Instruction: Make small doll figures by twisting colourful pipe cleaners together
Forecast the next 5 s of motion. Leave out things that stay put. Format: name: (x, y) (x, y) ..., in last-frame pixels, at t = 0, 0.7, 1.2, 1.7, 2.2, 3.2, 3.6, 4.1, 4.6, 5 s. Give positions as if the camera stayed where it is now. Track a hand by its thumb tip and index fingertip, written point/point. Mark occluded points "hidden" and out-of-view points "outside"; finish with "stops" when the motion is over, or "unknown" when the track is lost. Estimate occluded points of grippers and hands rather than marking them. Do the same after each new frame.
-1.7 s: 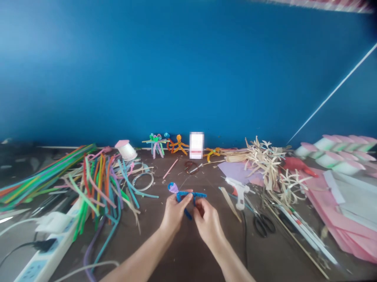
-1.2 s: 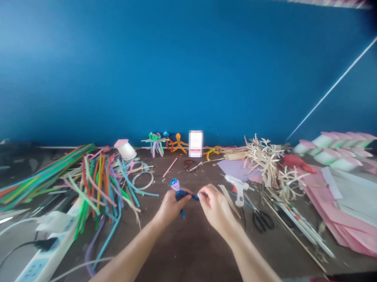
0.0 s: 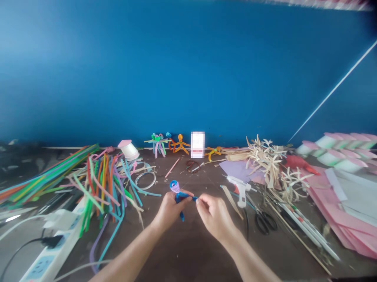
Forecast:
right hand: (199, 200)/(201, 212) (201, 193)/(201, 197) (198, 201)/(196, 202) (195, 199)/(195, 198) (196, 194)/(194, 199) (199, 200)/(193, 195) (195, 200)/(193, 196) (196, 199)/(195, 201) (194, 203)/(196, 205) (194, 204)/(193, 198)

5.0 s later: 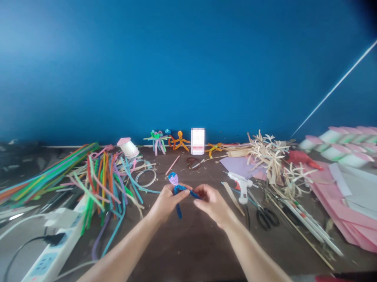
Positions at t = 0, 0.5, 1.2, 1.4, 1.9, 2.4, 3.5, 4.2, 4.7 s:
blue pipe cleaner doll with purple head: (179, 190) (179, 191) (181, 196) (184, 190) (183, 192) (185, 194) (185, 200) (178, 199) (186, 196)
left hand: (189, 190)/(190, 189) (190, 194)/(192, 193) (190, 197)/(190, 196) (192, 194)/(192, 192) (194, 203)/(188, 203) (194, 207)/(190, 203) (194, 216)/(191, 210) (193, 203)/(188, 201) (197, 199)/(194, 202)
right hand: (195, 201)/(193, 195) (195, 197)/(195, 199) (194, 202)/(196, 202) (194, 197)/(197, 201) (194, 199)/(194, 204) (195, 202)/(197, 208) (195, 212)/(195, 214) (201, 206)/(200, 202) (202, 204)/(199, 206)

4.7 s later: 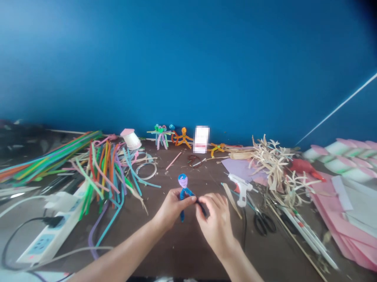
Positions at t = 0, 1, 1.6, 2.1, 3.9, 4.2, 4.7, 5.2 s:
long blue pipe cleaner: hidden hidden hidden hidden hidden hidden (87, 133) (68, 100)
left hand: (196, 197)/(194, 200) (186, 197)/(190, 188) (174, 208)/(177, 194) (181, 193)/(184, 189) unknown
right hand: (201, 203)/(198, 204) (203, 197)/(198, 195) (208, 198)/(204, 191) (194, 194)/(191, 190) (195, 187)/(195, 189) (196, 187)/(194, 189) (196, 187)/(194, 189) (201, 183)/(200, 184)

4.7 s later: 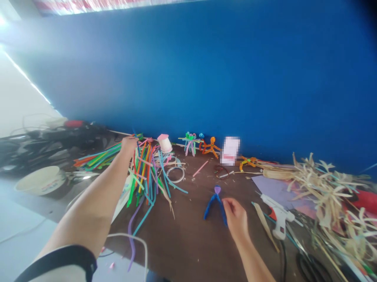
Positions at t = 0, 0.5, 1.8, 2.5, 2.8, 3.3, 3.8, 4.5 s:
blue pipe cleaner doll with purple head: (216, 200) (216, 200) (217, 200) (213, 212) (215, 218) (214, 226) (216, 225) (218, 225)
long blue pipe cleaner: (135, 136) (132, 111) (258, 265) (248, 266) (244, 269) (258, 278) outside outside
left hand: (139, 135)/(140, 137) (129, 109)/(131, 107) (215, 205)/(211, 202) (218, 209)/(218, 209) (221, 218)/(221, 216) (219, 233)/(219, 225) (222, 221)/(221, 222) (224, 225)/(226, 221)
right hand: (224, 200)/(222, 203) (231, 197)/(228, 198) (231, 219)/(232, 218) (230, 218)/(226, 224) (224, 225)/(225, 229) (228, 227)/(228, 237) (231, 230)/(226, 226) (229, 226)/(227, 232)

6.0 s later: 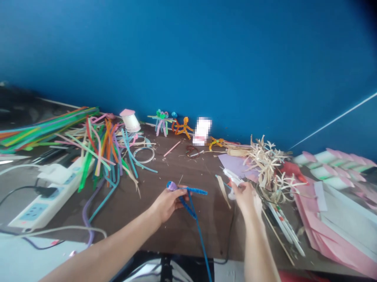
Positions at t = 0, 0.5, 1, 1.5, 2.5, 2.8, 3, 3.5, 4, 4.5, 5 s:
blue pipe cleaner doll with purple head: (181, 192) (181, 192) (182, 193) (182, 194) (183, 193) (183, 191) (183, 190) (183, 188) (182, 188) (180, 190) (185, 184)
long blue pipe cleaner: (200, 233) (192, 235) (193, 234) (193, 235) (194, 234) (195, 234) (193, 232) (191, 230) (187, 230) (184, 232) (187, 232)
white hot glue gun: (236, 182) (228, 178) (215, 184) (215, 184) (243, 183) stops
right hand: (232, 183)/(238, 185) (230, 186)/(231, 187) (221, 196)/(223, 191) (222, 197)/(223, 191) (195, 192)/(192, 189) (195, 193)/(190, 191) (195, 191)/(191, 190) (195, 189)/(192, 190) (195, 190)/(192, 193) (193, 189)/(191, 195) (196, 187)/(196, 190)

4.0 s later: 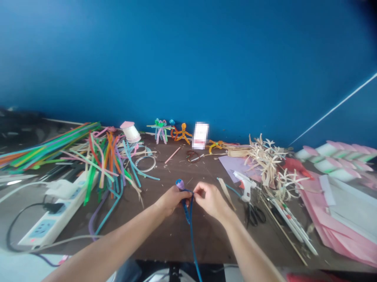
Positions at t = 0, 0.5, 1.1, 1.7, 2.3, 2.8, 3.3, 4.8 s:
blue pipe cleaner doll with purple head: (185, 193) (182, 195) (187, 188) (187, 189) (184, 189) (183, 186) (185, 185) (187, 184)
long blue pipe cleaner: (192, 235) (189, 237) (193, 238) (192, 242) (197, 239) (197, 238) (198, 140) (200, 158)
left hand: (193, 194)/(191, 199) (192, 192)/(188, 196) (194, 192)/(195, 193) (196, 193)/(194, 196) (192, 186)/(190, 189) (192, 188)/(190, 190) (191, 187)/(192, 190) (191, 186)/(193, 186)
right hand: (197, 194)/(195, 197) (195, 193)/(194, 199) (198, 190)/(198, 194) (199, 194)/(197, 196) (197, 190)/(194, 190) (195, 192)/(193, 189) (195, 187)/(195, 189) (194, 179)/(197, 181)

